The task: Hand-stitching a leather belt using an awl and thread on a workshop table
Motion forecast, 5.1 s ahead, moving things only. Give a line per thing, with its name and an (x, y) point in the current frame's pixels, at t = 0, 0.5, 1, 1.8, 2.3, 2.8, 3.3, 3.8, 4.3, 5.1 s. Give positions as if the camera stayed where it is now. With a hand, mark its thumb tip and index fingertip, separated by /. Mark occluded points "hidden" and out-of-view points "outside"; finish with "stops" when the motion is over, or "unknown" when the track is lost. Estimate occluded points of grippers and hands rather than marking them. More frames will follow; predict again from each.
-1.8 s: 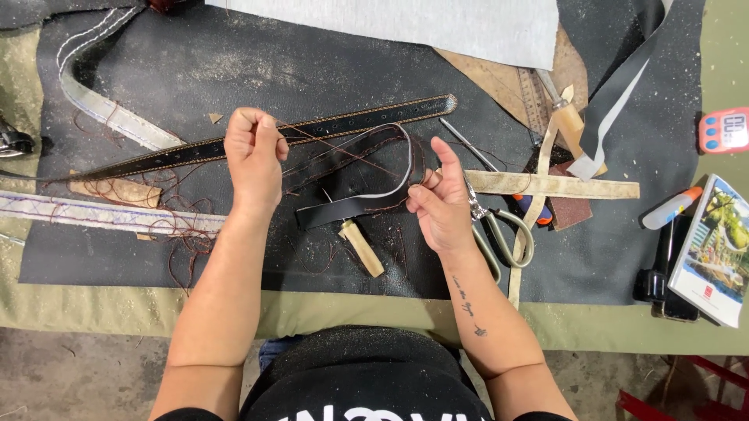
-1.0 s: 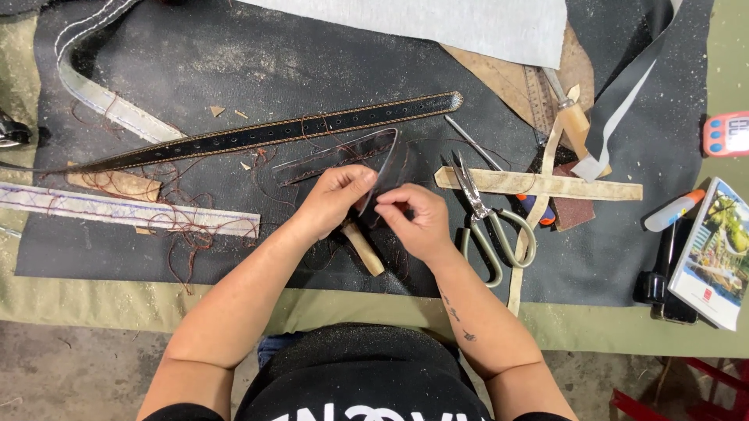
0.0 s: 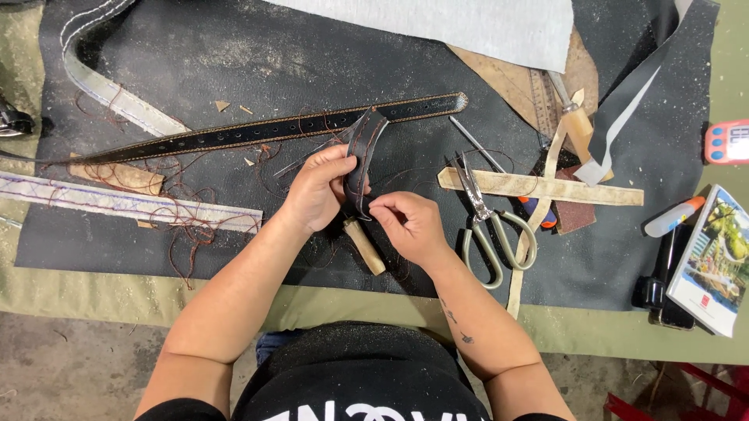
short dark leather strap with stitching: (364, 143) (370, 146) (373, 147) (367, 148) (379, 151) (407, 154) (403, 154) (405, 154) (422, 166) (424, 162)
reddish-brown stitching thread with needle: (377, 201) (372, 195) (372, 197) (373, 209) (397, 208) (398, 215) (395, 215) (395, 215) (393, 173) (401, 218)
left hand: (352, 162)/(364, 155) (361, 157)/(363, 162) (366, 161)/(362, 168) (364, 159)/(362, 165) (376, 170)/(373, 174) (393, 193)/(392, 193) (392, 201)/(392, 207) (390, 198)/(397, 190) (359, 158)/(360, 169) (395, 199)/(391, 199)
right hand: (372, 202)/(370, 205) (374, 201)/(380, 204) (373, 203)/(384, 213) (372, 216)/(364, 232) (408, 192)/(407, 188) (428, 180)/(417, 184) (414, 186)/(405, 192) (415, 185)/(410, 191) (461, 166)/(452, 169) (419, 179)/(419, 176)

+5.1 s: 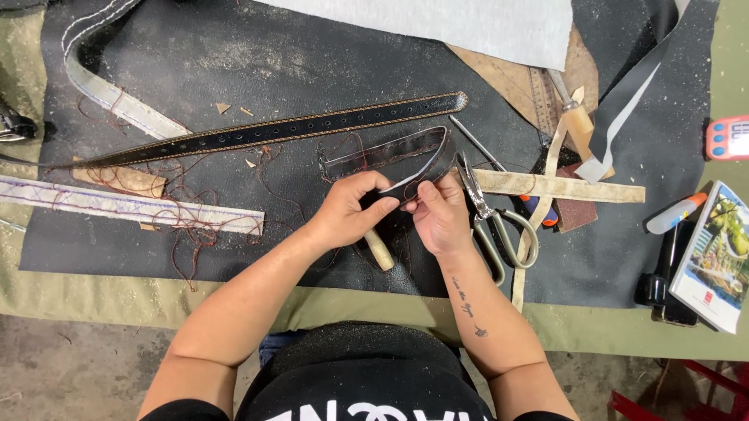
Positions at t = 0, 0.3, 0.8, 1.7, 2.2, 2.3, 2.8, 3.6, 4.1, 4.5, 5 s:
short dark leather strap with stitching: (424, 161) (392, 159) (371, 148) (376, 153) (380, 152) (380, 152) (381, 150) stops
wooden-handled awl: (377, 246) (377, 246) (390, 207) (385, 198) (383, 197) (383, 196) (382, 195) (409, 194) (419, 195) (398, 197) (385, 198)
reddish-brown stitching thread with needle: (401, 218) (372, 192) hidden hidden hidden hidden hidden hidden hidden hidden hidden
left hand: (395, 198)/(391, 198) (347, 156)/(349, 153) (330, 139)/(336, 139) (340, 156)/(339, 147) (339, 155)/(343, 148) (339, 153)/(345, 147) stops
right hand: (419, 177)/(419, 175) (379, 208)/(381, 199) (392, 217)/(381, 194) (385, 206)/(382, 178) (383, 205)/(378, 184) (384, 203)/(379, 182) stops

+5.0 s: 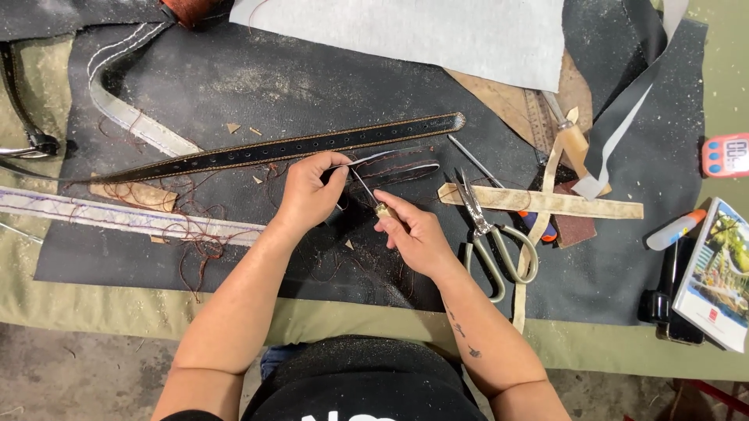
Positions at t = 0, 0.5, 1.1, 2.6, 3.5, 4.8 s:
left hand: (342, 166)/(351, 160) (345, 169)/(353, 162) (351, 166)/(354, 160) (356, 169)/(360, 170) stops

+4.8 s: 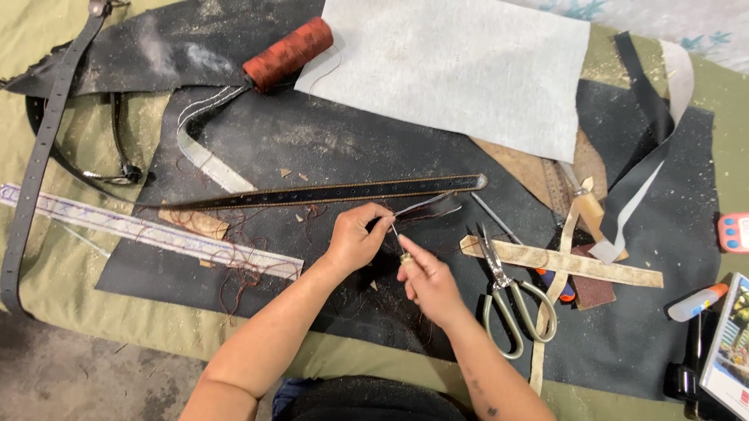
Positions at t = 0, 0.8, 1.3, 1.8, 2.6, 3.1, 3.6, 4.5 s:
left hand: (389, 214)/(394, 217) (388, 216)/(392, 216) (387, 212)/(392, 207) (386, 210)/(391, 207) (392, 212)/(396, 210) (389, 212)/(394, 210) (387, 212)/(393, 210) (381, 205)/(387, 201)

